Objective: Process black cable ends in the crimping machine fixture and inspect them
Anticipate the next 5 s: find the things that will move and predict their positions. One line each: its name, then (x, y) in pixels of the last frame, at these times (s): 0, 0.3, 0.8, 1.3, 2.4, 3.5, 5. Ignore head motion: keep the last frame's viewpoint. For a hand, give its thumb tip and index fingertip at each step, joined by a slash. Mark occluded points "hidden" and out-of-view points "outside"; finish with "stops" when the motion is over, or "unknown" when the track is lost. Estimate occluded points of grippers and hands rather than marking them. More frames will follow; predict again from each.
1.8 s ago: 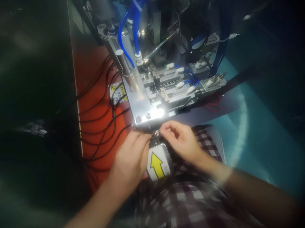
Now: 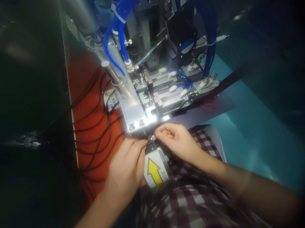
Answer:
left hand: (142, 148)/(148, 143) (141, 148)/(148, 144) (141, 148)/(148, 143) (141, 148)/(148, 144) (141, 148)/(147, 145) (141, 149)/(148, 143) (143, 149)/(153, 138)
right hand: (157, 134)/(155, 137) (156, 134)/(155, 137) (158, 135)/(158, 138) (159, 134)/(159, 138) (152, 138)/(152, 141) (155, 133)/(157, 141) (156, 133)/(160, 142)

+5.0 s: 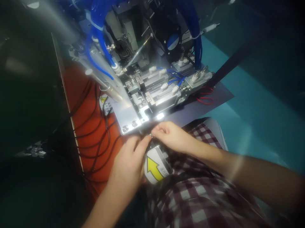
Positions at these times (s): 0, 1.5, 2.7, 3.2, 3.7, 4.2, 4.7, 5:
black cable with stripped end: (149, 139) (147, 139) (149, 141) (142, 145) (145, 142) (148, 141) (150, 139) (150, 139)
left hand: (140, 149)/(149, 138) (133, 150)/(145, 141) (138, 150)/(148, 139) (131, 154)/(140, 145) (126, 153)/(142, 140) (128, 153)/(146, 139) stops
right hand: (152, 133)/(157, 140) (158, 131)/(156, 137) (156, 131)/(157, 138) (153, 137)/(155, 141) (153, 135)/(156, 141) (156, 131)/(158, 140) stops

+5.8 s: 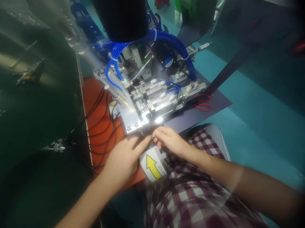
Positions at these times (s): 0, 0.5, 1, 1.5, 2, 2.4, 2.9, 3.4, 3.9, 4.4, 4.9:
black cable with stripped end: (150, 139) (150, 140) (136, 147) (133, 149) (133, 148) (138, 145) (150, 140) stops
left hand: (135, 150)/(149, 138) (131, 150)/(149, 138) (128, 157)/(134, 150) (121, 155)/(133, 149) (121, 156)/(133, 149) (130, 154)/(137, 143) (140, 147)/(149, 139) stops
right hand: (154, 132)/(155, 139) (153, 134)/(157, 140) (162, 137)/(153, 136) (158, 137)/(153, 137) (152, 135)/(160, 142) (152, 134)/(159, 143) (158, 132)/(156, 139) (154, 135)/(155, 138) stops

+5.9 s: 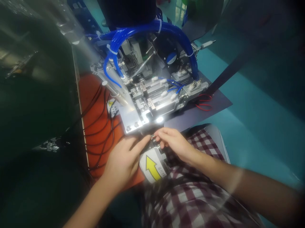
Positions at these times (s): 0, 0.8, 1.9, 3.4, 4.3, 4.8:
black cable with stripped end: (150, 139) (150, 139) (150, 140) (136, 145) (145, 142) (151, 140)
left hand: (137, 149)/(149, 139) (139, 147)/(148, 138) (138, 148)/(148, 139) (127, 155)/(134, 144) (135, 152)/(143, 141) (138, 147)/(148, 139)
right hand: (157, 133)/(155, 138) (156, 135)/(154, 138) (152, 133)/(155, 139) (158, 133)/(156, 139) (154, 138)/(159, 143) (154, 137)/(157, 142)

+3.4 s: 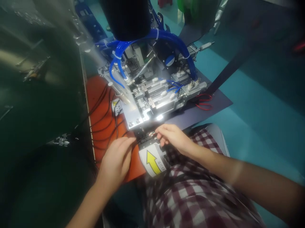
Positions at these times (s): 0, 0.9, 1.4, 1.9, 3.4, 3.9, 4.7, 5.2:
black cable with stripped end: (138, 140) (146, 138) (151, 136) (152, 134) (126, 149) (127, 148) (126, 148) (131, 145)
left hand: (129, 149)/(136, 140) (136, 147)/(144, 137) (139, 142)/(149, 135) (141, 142)/(150, 135) (117, 157)/(124, 153) (115, 160)/(125, 151) (118, 157)/(123, 150) (113, 155)/(128, 146)
right hand: (158, 130)/(156, 135) (155, 134)/(158, 139) (155, 133)/(157, 138) (158, 131)/(157, 134) (179, 146)/(183, 153) (171, 144)/(170, 144) (151, 131)/(155, 138) (152, 131)/(156, 138)

